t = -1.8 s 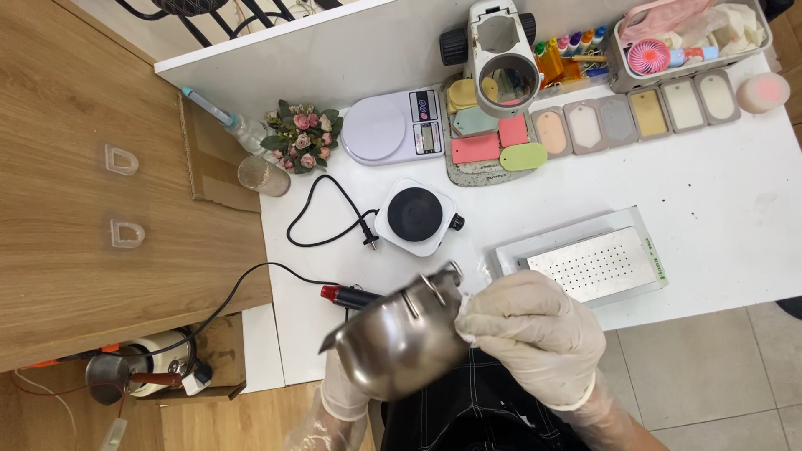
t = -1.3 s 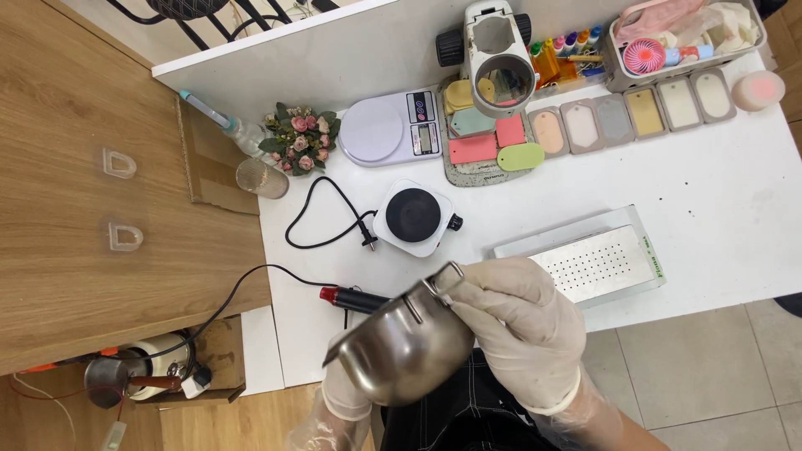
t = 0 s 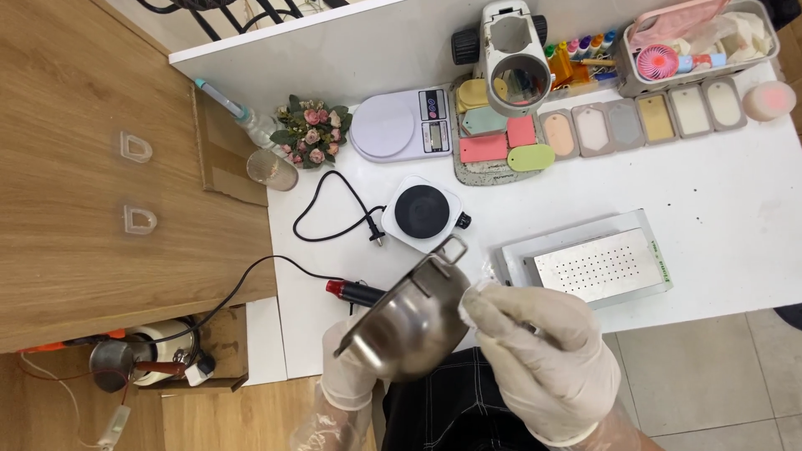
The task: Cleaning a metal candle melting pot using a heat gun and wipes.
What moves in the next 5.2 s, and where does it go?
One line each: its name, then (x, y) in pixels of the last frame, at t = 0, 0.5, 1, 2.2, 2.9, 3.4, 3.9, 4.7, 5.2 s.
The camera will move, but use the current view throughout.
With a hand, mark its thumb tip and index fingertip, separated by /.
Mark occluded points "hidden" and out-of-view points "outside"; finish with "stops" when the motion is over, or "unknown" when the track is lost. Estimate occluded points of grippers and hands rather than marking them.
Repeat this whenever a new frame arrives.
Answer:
stainless steel melting pot: (411, 322) (414, 312) (405, 315) (396, 311) (408, 322) (405, 322) (403, 317) (358, 289) (384, 293)
crumpled white wipe: (470, 304) (459, 292) (440, 271) (432, 296) (436, 286) (447, 287) (427, 278) (502, 269) (499, 295)
left hand: (371, 329)/(396, 321) (386, 330)/(385, 326) (391, 320)/(388, 319) (399, 315)/(397, 308) (384, 316)/(372, 304) (405, 306)/(388, 288) (376, 307)/(405, 286) (373, 324)/(400, 310) (381, 334)/(416, 332)
right hand: (476, 321)/(470, 295) (451, 324)/(447, 298) (444, 311)/(436, 283) (446, 328)/(440, 309) (430, 317)/(427, 291) (463, 295)/(456, 282) (444, 301)/(441, 284) (510, 270)/(495, 243) (518, 290)/(492, 274)

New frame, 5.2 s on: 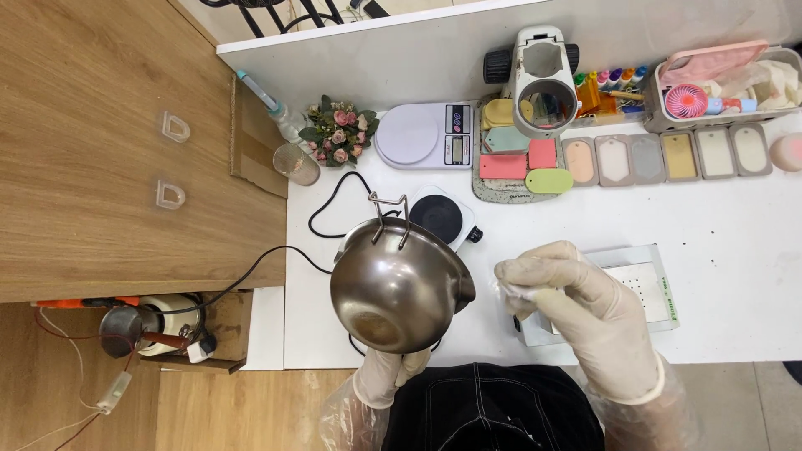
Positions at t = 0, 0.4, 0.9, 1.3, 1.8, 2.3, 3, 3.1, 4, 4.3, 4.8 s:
stainless steel melting pot: (397, 286) (427, 291) (415, 293) (421, 318) (424, 303) (444, 298) (448, 289) (448, 292) (443, 285) stops
crumpled white wipe: (515, 289) (483, 244) (470, 237) (490, 307) (492, 277) (506, 248) (499, 252) (498, 249) (489, 235) (512, 228) (490, 231)
left hand: (391, 324)/(424, 328) (398, 312)/(428, 307) (409, 295)/(428, 293) (425, 303)/(436, 297) (413, 289)/(440, 280) (386, 307)/(410, 320) (403, 301)/(406, 309) (401, 305)/(399, 314) (400, 305)/(394, 308) (404, 313)/(403, 294) (388, 305)/(389, 338)
right hand: (535, 286)/(510, 270) (465, 253)/(466, 234) (452, 244)/(456, 227) (461, 306)/(480, 295) (480, 265)/(487, 250) (479, 241)/(498, 225) (475, 245)/(492, 237) (472, 248)/(484, 238) (471, 227)/(488, 235) (500, 225)/(513, 226) (473, 230)/(487, 227)

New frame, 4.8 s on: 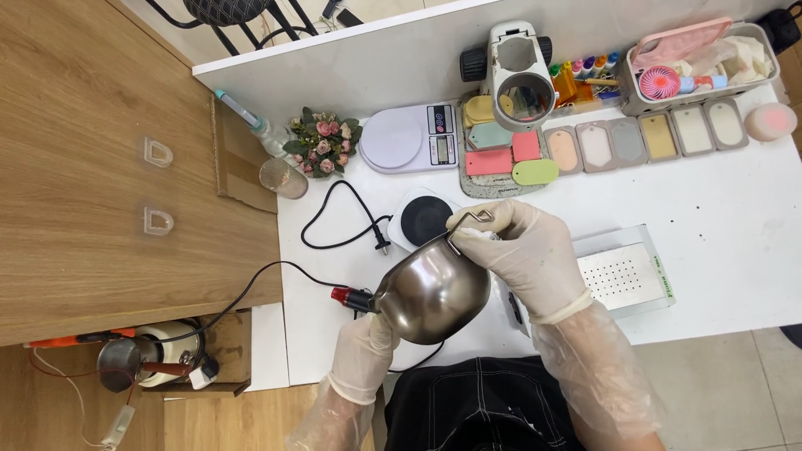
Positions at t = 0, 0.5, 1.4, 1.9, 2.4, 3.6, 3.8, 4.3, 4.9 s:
stainless steel melting pot: (432, 289) (426, 284) (418, 285) (431, 281) (423, 275) (419, 285) (423, 295) (438, 311) (409, 316)
crumpled white wipe: (476, 234) (477, 228) (478, 245) (484, 247) (446, 234) (495, 243) (486, 238) hidden hidden
left hand: (384, 315)/(389, 347) (387, 312)/(395, 341) (405, 313)/(410, 281) (384, 303)/(411, 332) (382, 306)/(391, 316) (414, 310)/(406, 295) (408, 294)/(427, 274) (405, 329)/(430, 341) (400, 333)/(407, 317)
right hand: (460, 234)/(474, 231) (460, 229)/(477, 228) (459, 247)/(473, 231) (467, 250)/(481, 225) (434, 239)/(439, 224) (479, 247)/(518, 214) (476, 254)/(485, 212) (479, 271)/(470, 246) (539, 327)/(534, 305)

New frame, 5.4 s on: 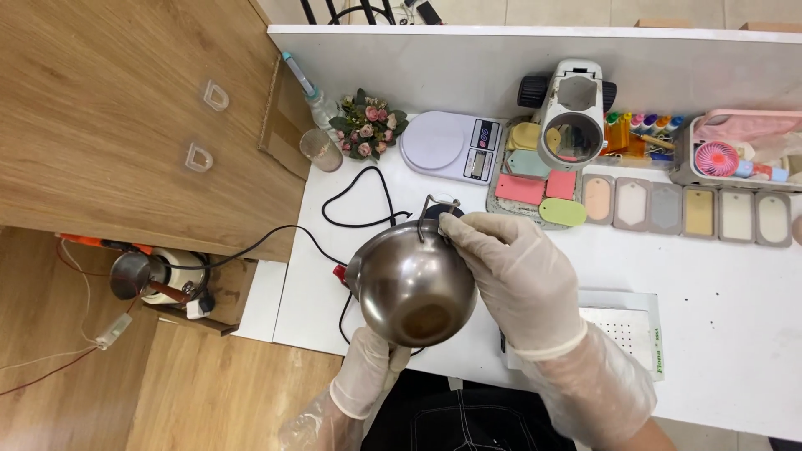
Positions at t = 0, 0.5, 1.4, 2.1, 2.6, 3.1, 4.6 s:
stainless steel melting pot: (415, 284) (416, 306) (417, 283) (461, 252) (435, 233) (409, 232) (410, 227)
crumpled white wipe: hidden (437, 221) (450, 231) (605, 266) (553, 278) (504, 308) hidden
left hand: (372, 324)/(400, 355) (353, 309)/(352, 366) (362, 300)/(364, 358) (440, 301)/(414, 301) (434, 271)/(420, 292) (410, 280)/(408, 294) (253, 308)/(271, 268)
right hand: (451, 242)/(445, 216) (470, 214)/(464, 196) (474, 246)/(471, 227) (611, 271)/(619, 258) (550, 291)/(549, 276) (502, 315)/(501, 300) (371, 264)/(371, 258)

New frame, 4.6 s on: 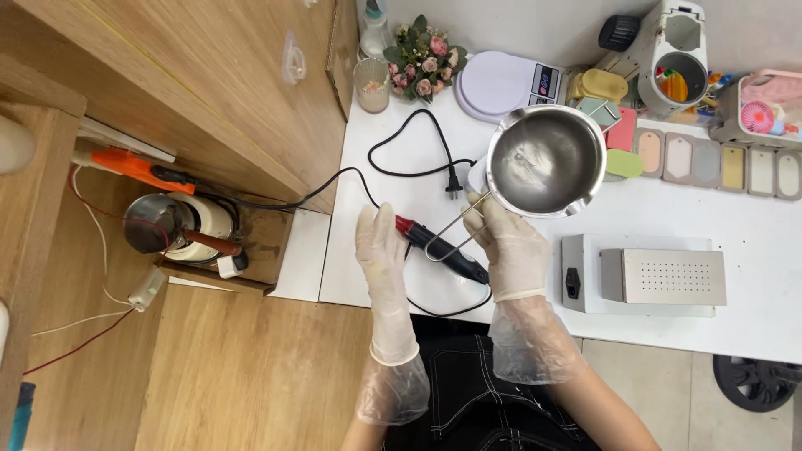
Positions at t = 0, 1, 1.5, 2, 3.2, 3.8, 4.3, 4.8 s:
stainless steel melting pot: (545, 162) (388, 223) (381, 213) (394, 197) (419, 193) (421, 195) stops
black heat gun with red nozzle: (444, 252) (445, 251) (477, 266) (485, 286) (497, 286) (492, 284) (496, 286) (498, 290)
left hand: (374, 246)/(366, 207) (388, 271)/(419, 289) (371, 260)/(403, 282) (363, 237)/(410, 269) (386, 232)/(421, 269) (389, 236)/(421, 264) (392, 235)/(423, 271) (391, 235)/(426, 273)
right hand: (492, 204)/(478, 200) (456, 285)/(468, 248) (500, 279)/(475, 253) (524, 323)/(496, 273) (539, 278)/(495, 266) (533, 278)/(487, 262) (531, 330)/(493, 265) (529, 328)/(492, 264)

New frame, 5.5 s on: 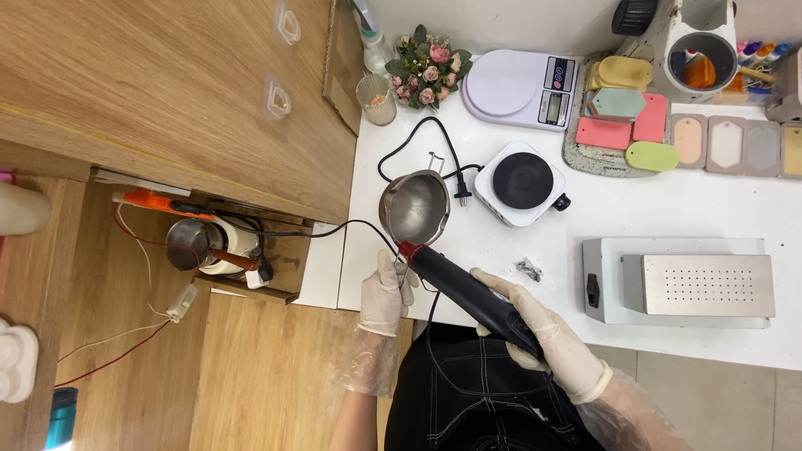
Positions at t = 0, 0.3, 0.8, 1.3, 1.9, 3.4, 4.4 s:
black heat gun with red nozzle: (474, 298) (476, 299) (465, 301) (466, 301) (464, 304) (478, 269) (479, 271)
left hand: (382, 249)/(412, 285) (381, 251)/(412, 289) (375, 256)/(405, 290) (380, 257)/(408, 293) (382, 256)/(410, 292) (395, 261)/(413, 296) (395, 262)/(410, 296)
right hand: (514, 283)/(474, 272) (515, 283)/(478, 275) (503, 292)/(466, 276) (501, 294)/(465, 279) (496, 296)/(471, 286) (534, 263)/(485, 248) (539, 263)/(488, 251)

